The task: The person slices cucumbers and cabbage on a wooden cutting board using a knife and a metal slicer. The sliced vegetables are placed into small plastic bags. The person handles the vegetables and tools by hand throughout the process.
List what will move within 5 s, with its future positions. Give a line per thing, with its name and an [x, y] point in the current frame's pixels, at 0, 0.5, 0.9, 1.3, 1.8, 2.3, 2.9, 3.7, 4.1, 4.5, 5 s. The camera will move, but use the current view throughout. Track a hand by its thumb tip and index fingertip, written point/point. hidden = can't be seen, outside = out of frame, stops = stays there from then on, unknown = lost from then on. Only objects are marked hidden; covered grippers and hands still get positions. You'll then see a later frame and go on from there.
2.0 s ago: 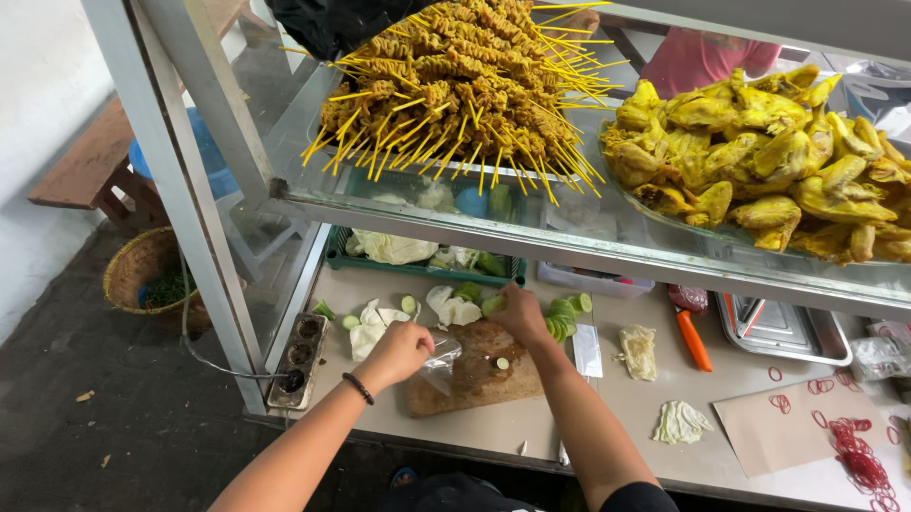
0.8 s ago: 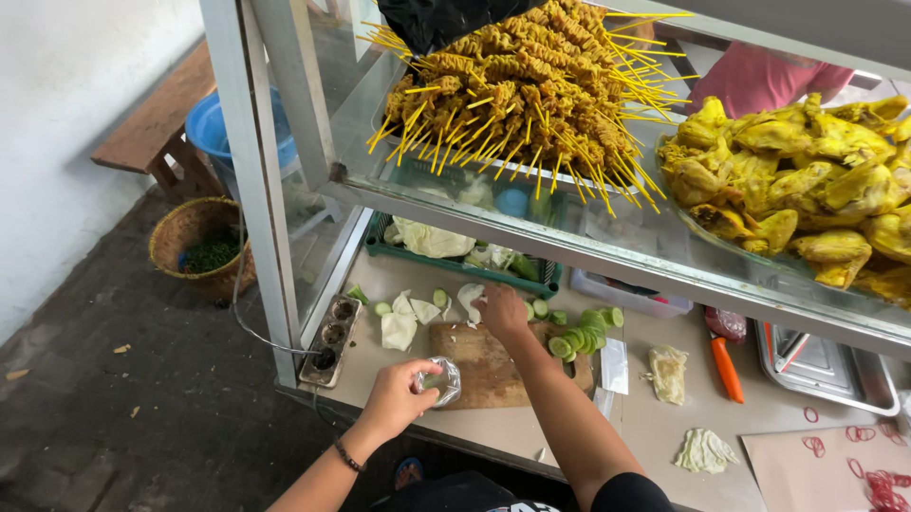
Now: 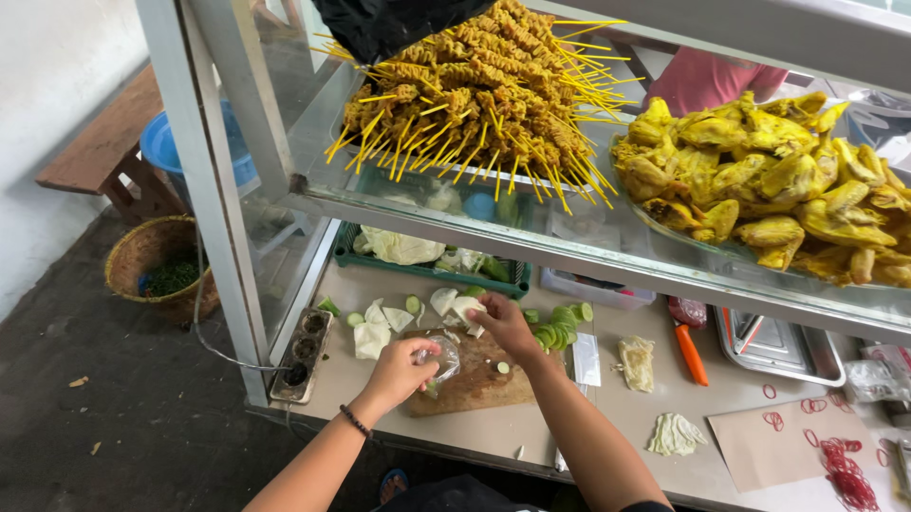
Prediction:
small clear plastic bag: [438, 358] [483, 353] [495, 354] [486, 352] [493, 345] [508, 327] [538, 351] [566, 405] [545, 374] [609, 340] [567, 354]
white cabbage piece: [468, 311] [487, 343] [496, 342] [488, 348] [495, 338] [511, 323] [530, 360] [568, 407] [543, 378] [615, 345] [575, 353]
left hand: [436, 365]/[439, 353] [476, 362]/[481, 342] [493, 355]/[491, 337] [484, 360]/[483, 339] [485, 338]/[498, 326] [499, 324]/[502, 304] [534, 334]/[535, 327] [589, 347]/[588, 364] [552, 358]/[545, 366] [588, 345]/[595, 341] [568, 334]/[572, 328]
right hand: [467, 312]/[471, 306] [495, 351]/[492, 331] [507, 347]/[509, 335] [522, 317]/[515, 321] [502, 365]/[495, 349] [523, 361]/[521, 349] [574, 347]/[589, 329] [598, 398]/[580, 372] [570, 365]/[574, 367] [583, 383]/[565, 375] [597, 340]/[595, 336]

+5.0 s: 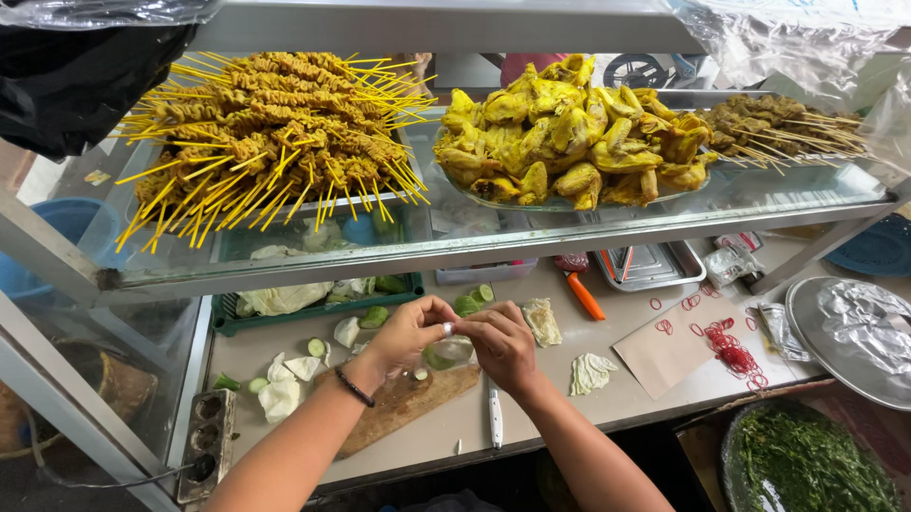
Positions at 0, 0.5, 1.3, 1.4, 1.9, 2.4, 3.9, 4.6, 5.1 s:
small clear plastic bag: [448, 350] [461, 326] [452, 357] [451, 362] [359, 251] hidden hidden hidden hidden
small clear plastic bag: hidden hidden hidden hidden [500, 339] [497, 321] [418, 317] [370, 363] [357, 376]
left hand: [450, 330]/[453, 323] [451, 325]/[458, 318] [450, 336]/[459, 340] [456, 340]/[461, 344] [372, 243]/[360, 242] [505, 341]/[498, 298] [405, 341]/[410, 334] [346, 358]/[356, 359] [341, 361]/[351, 361]
right hand: [466, 328]/[458, 325] [459, 337]/[461, 328] [456, 344]/[457, 340] [466, 330]/[469, 327] [511, 363]/[502, 354] [514, 315]/[511, 315] [437, 333]/[421, 329] [397, 335]/[418, 313] [377, 341]/[405, 317]

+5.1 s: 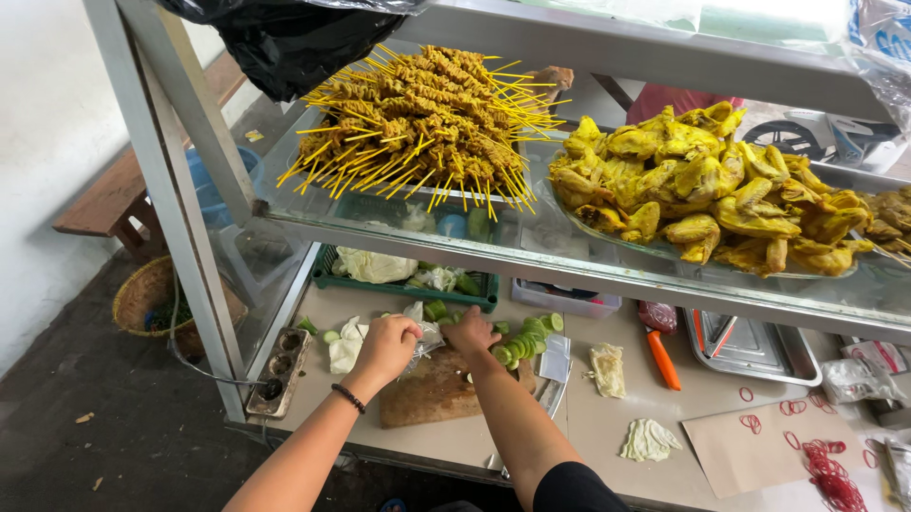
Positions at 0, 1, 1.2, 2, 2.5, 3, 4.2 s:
small clear plastic bag: [419, 350] [400, 359] [416, 358] [406, 394] [401, 391] [428, 375] [468, 407]
bunch of cucumber slices: [436, 310] [445, 324] [435, 357] [408, 402] hidden hidden hidden
white cabbage piece: [431, 333] [431, 333] [431, 333] [431, 333] [379, 340] [401, 351] hidden
left hand: [408, 332]/[417, 335] [401, 362]/[399, 348] [431, 370]/[431, 347] [419, 414]/[419, 387] [413, 400]/[415, 380] [435, 382]/[452, 358] [498, 416]/[496, 425]
right hand: [439, 328]/[470, 314] [450, 333]/[458, 319] [446, 363]/[457, 351] [413, 342]/[420, 315] [424, 368]/[426, 339] [449, 388]/[444, 368] [499, 439]/[484, 371]

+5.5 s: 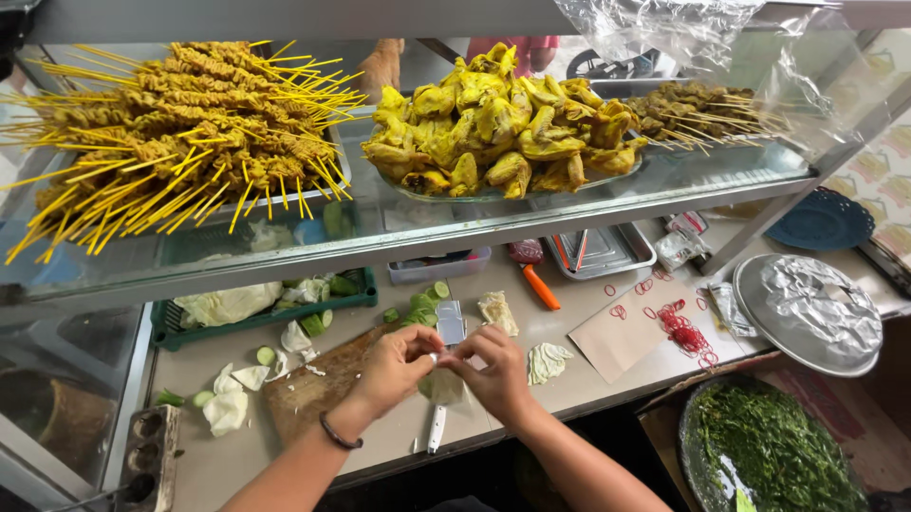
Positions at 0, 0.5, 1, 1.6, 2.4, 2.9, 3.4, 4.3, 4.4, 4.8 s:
small clear plastic bag: [441, 383] [445, 386] [430, 432] [309, 290] stops
small clear plastic bag: hidden hidden hidden [452, 328] [494, 367] [426, 385] [370, 410] [367, 416] [366, 417] [340, 424]
left hand: [434, 359]/[442, 352] [436, 395]/[440, 386] [423, 411]/[430, 407] [343, 314]/[307, 292] [447, 334]/[460, 328] [432, 380]/[425, 394] [363, 414]/[345, 417] [359, 394]/[364, 391] [358, 393]/[363, 390] [329, 407]/[333, 402]
right hand: [442, 360]/[456, 356] [440, 391]/[444, 386] [429, 415]/[431, 409] [464, 347]/[461, 346] [474, 323]/[489, 331] [422, 414]/[443, 394] [401, 429]/[389, 433] [408, 348]/[396, 331] [407, 344]/[399, 325] [340, 335]/[334, 317]

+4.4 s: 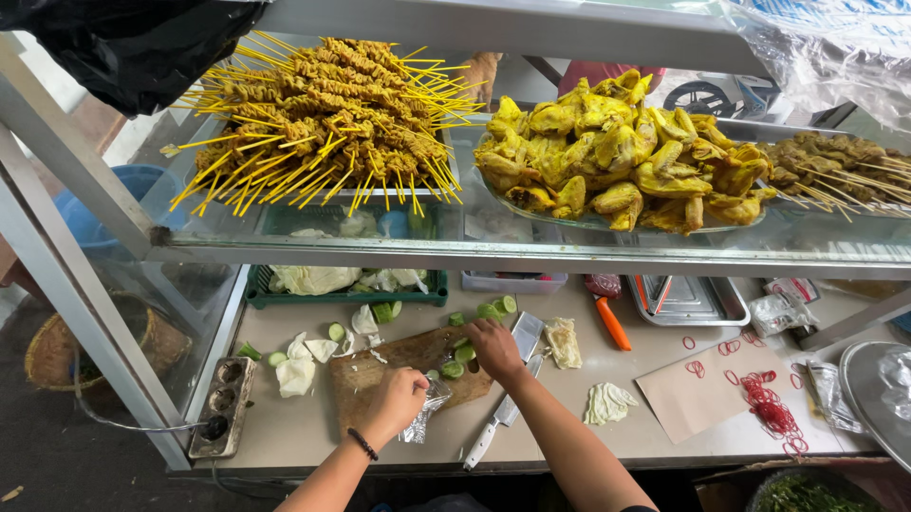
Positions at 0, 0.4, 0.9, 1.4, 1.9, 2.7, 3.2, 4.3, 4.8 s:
small clear plastic bag: [423, 411] [398, 411] [374, 422] [376, 410] [349, 404] [380, 384] [402, 388] [402, 405] [427, 367]
bunch of cucumber slices: [386, 311] [386, 311] [386, 311] [390, 318] [385, 339] [375, 378] hidden [400, 421] hidden
white cabbage piece: [364, 321] [364, 321] [364, 321] [364, 321] [364, 321] [389, 362] [400, 370] [422, 362] [431, 358]
left hand: [419, 385]/[424, 384] [391, 392]/[395, 389] [365, 406]/[368, 404] [369, 398]/[373, 390] [349, 412]/[351, 387] [381, 390]/[388, 370] [418, 383]/[406, 370] [385, 333]/[409, 374] [414, 367]/[426, 345]
right hand: [472, 349]/[467, 329] [410, 326]/[408, 308] [390, 329]/[395, 303] [399, 327]/[404, 310] [371, 330]/[375, 325] [397, 377]/[400, 359] [413, 395]/[419, 369] [433, 365]/[424, 343] [446, 363]/[443, 367]

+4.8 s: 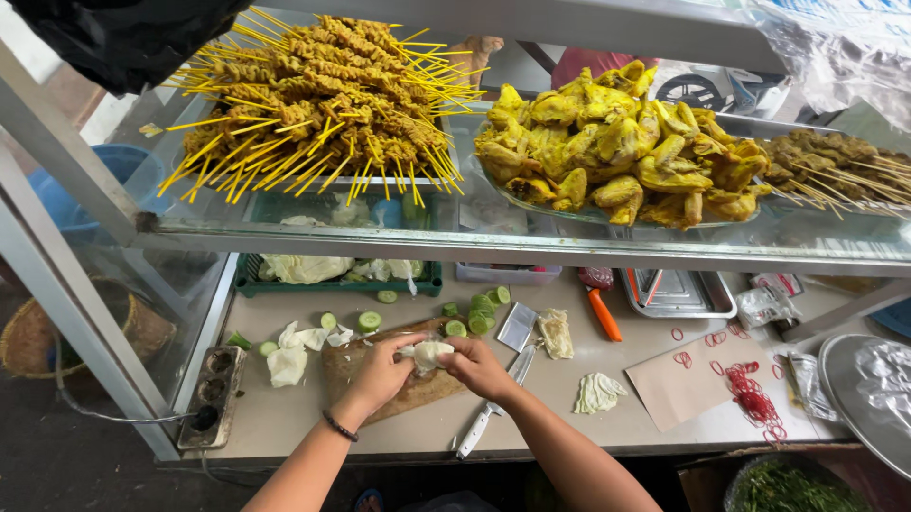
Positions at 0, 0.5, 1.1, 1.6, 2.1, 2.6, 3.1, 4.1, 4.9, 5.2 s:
small clear plastic bag: [424, 361] [473, 343] [510, 385] [506, 403] [510, 452] [596, 362] [551, 407] [494, 452] [377, 270] hidden
bunch of cucumber slices: hidden hidden hidden [485, 435] [505, 465] [616, 342] hidden hidden hidden hidden
white cabbage piece: [428, 353] [474, 336] hidden hidden hidden [593, 367] [551, 410] hidden hidden hidden
left hand: [411, 361]/[423, 339] [463, 360]/[477, 326] [498, 360]/[501, 351] [526, 397]/[514, 411] [537, 436]/[531, 436] [569, 382]/[576, 382] [546, 383]/[551, 377] [485, 441]/[487, 444] [375, 251]/[367, 245] [474, 340]/[460, 292]
right hand: [444, 357]/[441, 361] [461, 351]/[486, 360] [506, 390]/[508, 382] [625, 328]/[623, 330] [556, 442]/[541, 414] [542, 410]/[533, 413] [566, 390]/[569, 385] [500, 467]/[502, 455] [512, 345]/[512, 343] [520, 332]/[522, 328]

